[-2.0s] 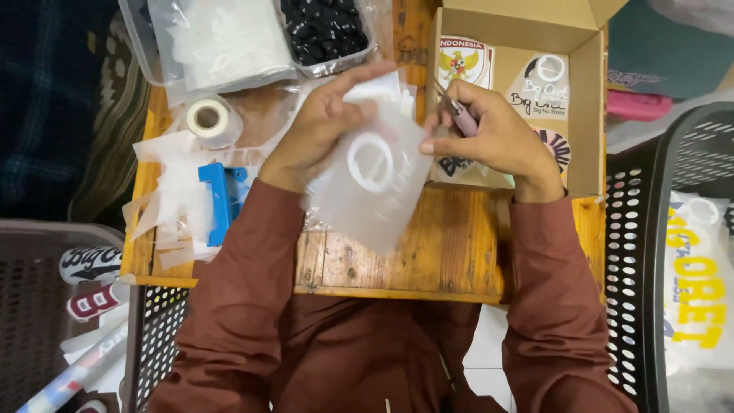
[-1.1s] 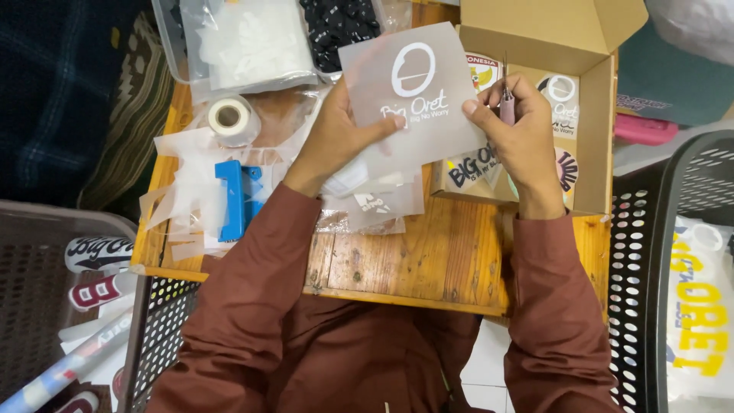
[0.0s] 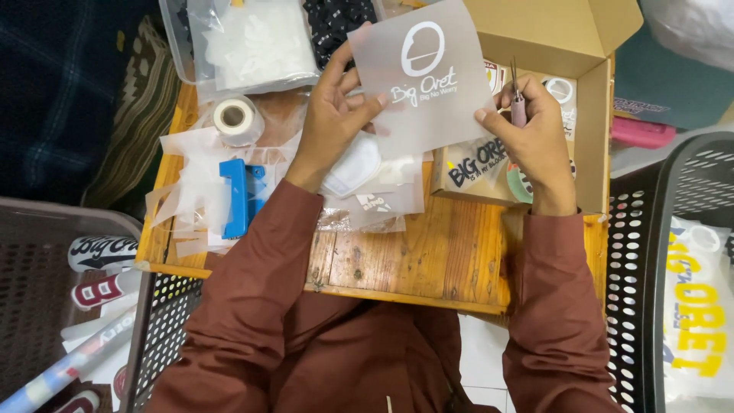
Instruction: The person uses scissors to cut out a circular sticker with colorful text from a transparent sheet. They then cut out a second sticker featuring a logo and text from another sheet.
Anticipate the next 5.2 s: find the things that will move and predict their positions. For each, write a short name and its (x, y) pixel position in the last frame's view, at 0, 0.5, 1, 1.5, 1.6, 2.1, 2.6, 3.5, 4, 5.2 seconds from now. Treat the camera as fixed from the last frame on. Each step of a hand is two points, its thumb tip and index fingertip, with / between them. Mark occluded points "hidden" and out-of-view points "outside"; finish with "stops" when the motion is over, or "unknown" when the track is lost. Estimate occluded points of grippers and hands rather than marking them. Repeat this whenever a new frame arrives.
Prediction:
translucent sheet with white Big Oret logo: (422, 80) (423, 73) (447, 96) (433, 94) (427, 89) (418, 68) (423, 13) (438, 41) (439, 45) (436, 50)
small pink-handled snip scissors: (517, 103) (525, 100) (544, 100) (529, 102) (520, 106) (528, 100) (472, 134) (462, 123) stops
left hand: (389, 98)/(358, 32) (377, 84)/(353, 34) (396, 112)/(372, 45) (391, 100)/(372, 70) (391, 99)/(368, 76) (394, 90)/(388, 82) (399, 46)/(385, 25) (411, 68)/(399, 43) (413, 70)/(406, 40) (415, 73)/(404, 47)
right hand: (480, 110)/(506, 109) (482, 103)/(513, 103) (506, 99)/(535, 94) (483, 106)/(521, 98) (476, 105)/(512, 101) (502, 85)/(521, 97) (471, 107)/(459, 126) (474, 104)/(449, 122) (475, 103)/(451, 123) (473, 104)/(456, 127)

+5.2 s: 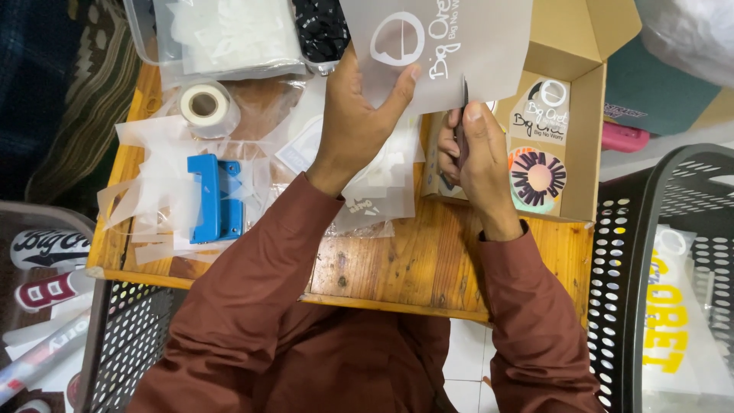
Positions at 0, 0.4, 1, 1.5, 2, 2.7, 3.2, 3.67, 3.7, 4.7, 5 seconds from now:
translucent sheet with white Big Oret logo: (439, 44) (440, 45) (441, 46) (431, 40) (435, 44) (434, 45) (442, 49) (441, 50) (441, 50) (450, 57) (443, 54)
left hand: (414, 68)/(403, 38) (417, 70)/(404, 37) (414, 70)/(402, 41) (408, 64)/(392, 37) (412, 68)/(395, 41) (413, 71)/(398, 42) (418, 78)/(402, 45) (418, 77)/(402, 44) (418, 77)/(402, 43) (425, 87)/(410, 56) (422, 81)/(401, 49)

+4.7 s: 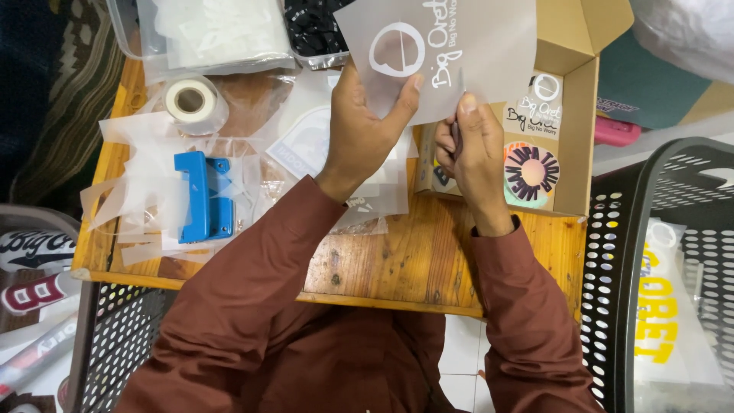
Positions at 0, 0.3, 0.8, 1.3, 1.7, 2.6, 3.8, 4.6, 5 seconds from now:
translucent sheet with white Big Oret logo: (442, 50) (435, 47) (405, 23) (435, 51) (430, 47) (453, 58) stops
small pink-handled snip scissors: (456, 124) (459, 124) (471, 125) (473, 117) stops
left hand: (417, 81)/(401, 49) (413, 75)/(392, 42) (391, 54)/(364, 20) (419, 80)/(399, 40) (416, 74)/(394, 35) (432, 92)/(410, 41) (421, 81)/(423, 62) (422, 83)/(424, 61) (426, 88)/(427, 62)
right hand: (466, 97)/(454, 125) (469, 97)/(456, 128) (478, 108)/(453, 127) (485, 92)/(456, 102) (480, 90)/(472, 127) (487, 90)/(471, 121) (477, 95)/(461, 117) (477, 95)/(457, 111) (480, 95)/(462, 115)

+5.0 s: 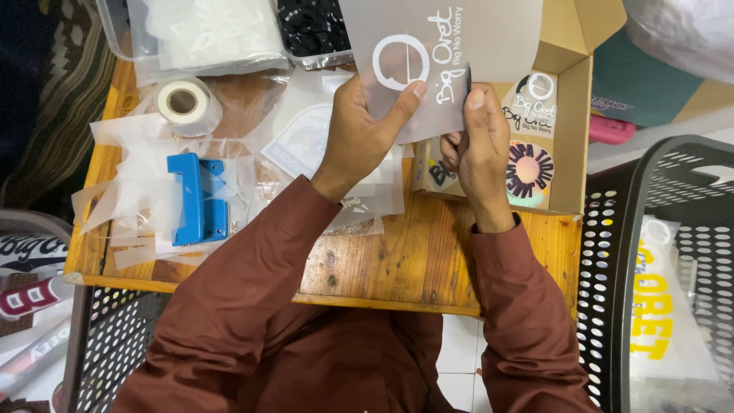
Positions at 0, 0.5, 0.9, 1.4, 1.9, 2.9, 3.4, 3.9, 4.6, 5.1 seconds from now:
translucent sheet with white Big Oret logo: (443, 61) (442, 61) (449, 69) (448, 69) (455, 75) (461, 81) (464, 83) (469, 88) (475, 94) (477, 95)
small pink-handled snip scissors: (466, 116) (466, 116) (472, 115) (471, 115) (477, 111) (483, 109) (484, 107) (489, 103) (494, 100) (495, 98)
left hand: (420, 87)/(421, 62) (422, 88)/(424, 63) (427, 96)/(428, 79) (428, 96)/(431, 72) (434, 102)/(437, 88) (439, 107)/(443, 89) (440, 108)/(445, 91) (445, 117)/(450, 99) (449, 122)/(454, 106) (450, 125)/(457, 108)
right hand: (474, 95)/(457, 114) (474, 94)/(453, 108) (479, 92)/(464, 113) (479, 93)/(459, 109) (485, 92)/(465, 113) (490, 92)/(469, 109) (492, 90)/(470, 104) (496, 91)/(477, 103) (502, 89)/(477, 82) (505, 87)/(482, 99)

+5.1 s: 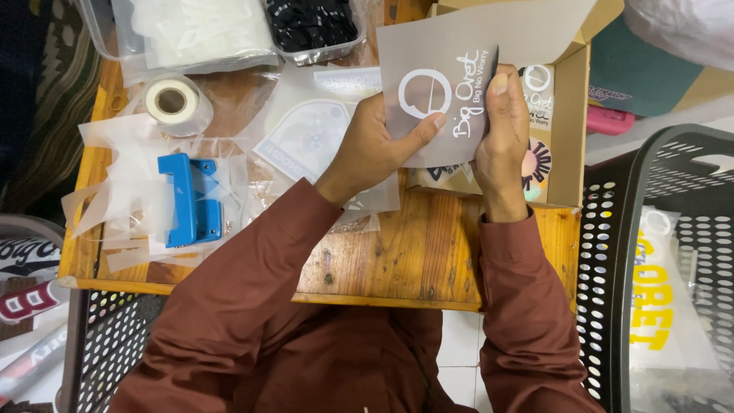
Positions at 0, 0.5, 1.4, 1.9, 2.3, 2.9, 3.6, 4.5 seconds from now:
translucent sheet with white Big Oret logo: (470, 86) (470, 86) (468, 85) (411, 60) (443, 104) (432, 96) (420, 64) (419, 60)
small pink-handled snip scissors: (490, 89) (489, 90) (489, 90) (522, 89) (558, 72) (527, 88) (511, 88) (505, 90)
left hand: (443, 117)/(451, 101) (444, 118)/(450, 104) (442, 116)/(447, 95) (410, 82)/(404, 53) (415, 129)/(422, 67) (368, 72)/(381, 1) (433, 102)/(422, 86) (406, 73)/(399, 26)
right hand: (499, 78)/(476, 90) (500, 79)/(477, 89) (500, 79)/(473, 88) (499, 80)/(493, 80) (540, 61)/(517, 74) (493, 87)/(495, 72) (487, 73)/(490, 70) (477, 79)/(479, 70)

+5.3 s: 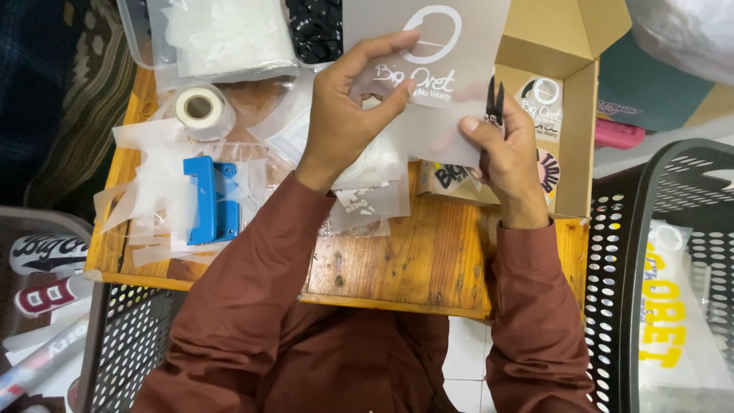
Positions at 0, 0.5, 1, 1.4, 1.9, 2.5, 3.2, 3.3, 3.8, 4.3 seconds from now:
translucent sheet with white Big Oret logo: (427, 69) (404, 49) (399, 40) (397, 38) (402, 41) (414, 51) stops
small pink-handled snip scissors: (493, 124) (492, 117) (442, 128) (445, 125) (444, 128) (456, 123) (459, 122) (459, 122) (459, 123) (454, 116)
left hand: (415, 83)/(413, 39) (402, 68)/(396, 23) (399, 65)/(387, 20) (398, 64)/(380, 17) (402, 68)/(387, 21) (413, 79)/(402, 31) stops
right hand: (463, 116)/(459, 98) (501, 106)/(480, 95) (450, 107)/(417, 107) (452, 110)/(423, 105) (453, 108)/(423, 103) (465, 106)/(447, 131) (472, 107)/(443, 106) (472, 106)/(442, 138) (479, 108)/(430, 104) (469, 107)/(443, 130)

